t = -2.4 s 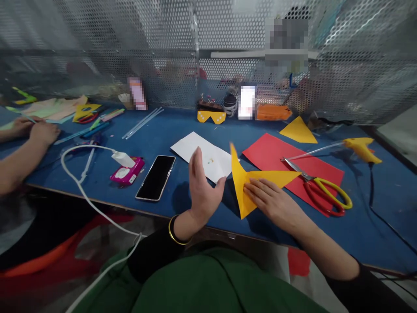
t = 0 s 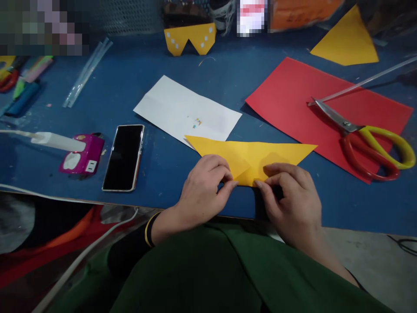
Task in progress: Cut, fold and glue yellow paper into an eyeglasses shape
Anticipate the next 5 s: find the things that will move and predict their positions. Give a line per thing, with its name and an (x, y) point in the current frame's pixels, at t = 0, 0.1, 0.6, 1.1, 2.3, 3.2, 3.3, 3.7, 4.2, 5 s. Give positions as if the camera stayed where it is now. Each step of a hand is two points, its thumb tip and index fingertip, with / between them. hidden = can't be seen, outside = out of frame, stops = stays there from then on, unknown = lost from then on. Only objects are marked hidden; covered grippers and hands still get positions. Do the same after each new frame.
left hand: (234, 178)/(230, 183) (233, 178)/(230, 183) (233, 175)/(229, 181) (233, 175)/(228, 180) (248, 210)/(251, 183) (238, 207)/(239, 183) (234, 207)/(235, 182) (233, 210)/(232, 183) (243, 210)/(244, 181) (237, 207)/(237, 183)
right hand: (259, 180)/(266, 187) (259, 180)/(266, 187) (259, 180)/(266, 186) (259, 180)/(267, 186) (265, 178)/(266, 182) (257, 207)/(256, 190) (259, 208)/(260, 190) (266, 210)/(268, 192) (247, 207)/(255, 182) (251, 223)/(267, 189)

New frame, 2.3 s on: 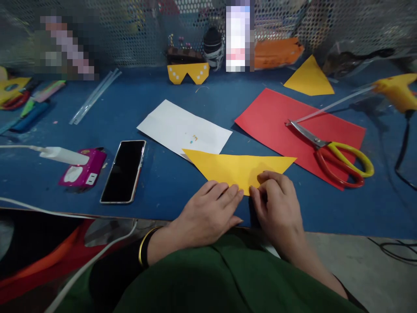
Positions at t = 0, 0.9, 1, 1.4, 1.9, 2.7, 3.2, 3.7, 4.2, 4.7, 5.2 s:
large folded yellow paper: (240, 172) (240, 173) (240, 174) (240, 174) (239, 172) (239, 174) (239, 175) (239, 173) (238, 176) (236, 170) (270, 79)
left hand: (243, 218)/(244, 192) (233, 216)/(233, 192) (229, 215)/(229, 192) (228, 218)/(227, 193) (238, 219)/(237, 190) (232, 215)/(231, 192) (236, 219)/(231, 194) (237, 218)/(237, 194) (217, 202)/(215, 190) (227, 183)/(226, 187) (231, 110)/(223, 114)
right hand: (256, 187)/(257, 191) (251, 215)/(248, 198) (252, 216)/(251, 198) (259, 218)/(258, 200) (241, 216)/(247, 190) (246, 231)/(257, 197) (248, 229)/(264, 199) (239, 226)/(249, 196) (272, 207)/(282, 187) (279, 189)/(287, 180) (271, 105)/(264, 117)

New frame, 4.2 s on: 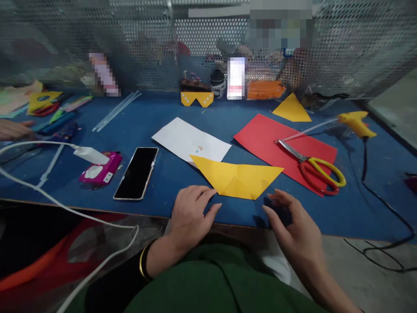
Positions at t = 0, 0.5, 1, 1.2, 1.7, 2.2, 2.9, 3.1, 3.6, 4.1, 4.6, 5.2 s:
large folded yellow paper: (237, 179) (236, 173) (259, 108) (251, 117) (240, 127) (240, 128) (235, 126) (239, 124) (240, 124) (241, 125) (240, 141) (240, 186)
left hand: (219, 201)/(217, 191) (227, 184)/(227, 187) (233, 126)/(227, 129) (232, 127)/(230, 141) (238, 142)/(238, 148) (238, 143)/(239, 144) (225, 132)/(234, 140) (230, 130)/(238, 141) (231, 126)/(237, 139) (236, 131)/(245, 140) (218, 136)/(220, 139) (229, 195)/(232, 200)
right hand: (265, 206)/(274, 191) (270, 191)/(277, 185) (260, 125)/(257, 133) (256, 129)/(255, 138) (246, 141)/(246, 149) (247, 141)/(247, 152) (254, 138)/(262, 133) (252, 142)/(253, 137) (254, 143)/(251, 144) (252, 141)/(257, 139) (251, 149)/(249, 152) (252, 205)/(247, 203)

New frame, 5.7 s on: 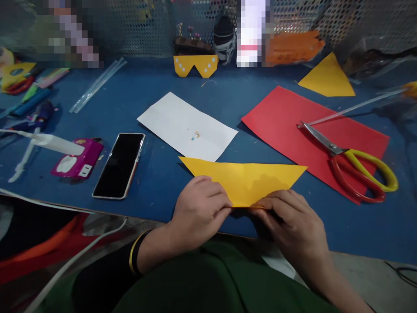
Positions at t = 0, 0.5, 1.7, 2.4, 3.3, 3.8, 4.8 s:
left hand: (233, 201)/(231, 209) (233, 201)/(227, 207) (235, 199)/(225, 205) (235, 198)/(225, 204) (233, 198)/(222, 203) (237, 200)/(238, 198) (236, 228)/(243, 205)
right hand: (254, 205)/(256, 207) (252, 205)/(261, 209) (253, 200)/(265, 209) (252, 201)/(266, 209) (256, 198)/(266, 207) (260, 199)/(266, 198) (257, 233)/(249, 213)

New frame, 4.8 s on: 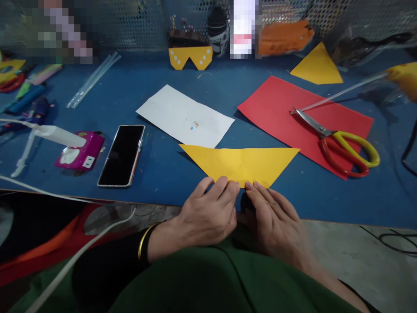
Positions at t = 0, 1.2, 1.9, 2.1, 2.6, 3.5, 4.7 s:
large folded yellow paper: (241, 166) (239, 166) (239, 161) (264, 97) (226, 40) (252, 53) (254, 53)
left hand: (236, 206)/(241, 185) (239, 211)/(240, 192) (235, 177)/(233, 189) (253, 136)/(247, 175) (237, 62)/(225, 83) (250, 76)/(245, 96) (249, 82)/(244, 89)
right hand: (255, 210)/(247, 191) (247, 207)/(243, 189) (264, 188)/(250, 180) (299, 137)/(287, 124) (253, 83)/(245, 87) (260, 69)/(251, 94) (254, 77)/(255, 89)

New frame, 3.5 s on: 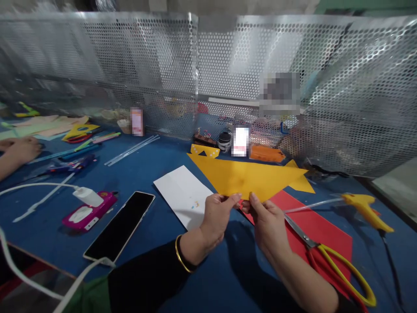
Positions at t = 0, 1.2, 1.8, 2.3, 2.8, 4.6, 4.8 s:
large folded yellow paper: (246, 179) (247, 179) (251, 179) (240, 182) (234, 178) (266, 132) (306, 112)
scissors with red and yellow handles: (319, 253) (319, 253) (319, 253) (319, 253) (319, 253) hidden (312, 244)
left hand: (244, 193)/(241, 203) (244, 194)/(240, 195) (236, 186)/(233, 198) (245, 194)/(242, 196) (238, 188)/(233, 189) (271, 151)/(276, 155) (306, 137)/(312, 147)
right hand: (250, 193)/(246, 200) (246, 196)/(248, 197) (252, 192)/(254, 198) (246, 196)/(246, 202) (250, 192)/(250, 198) unknown

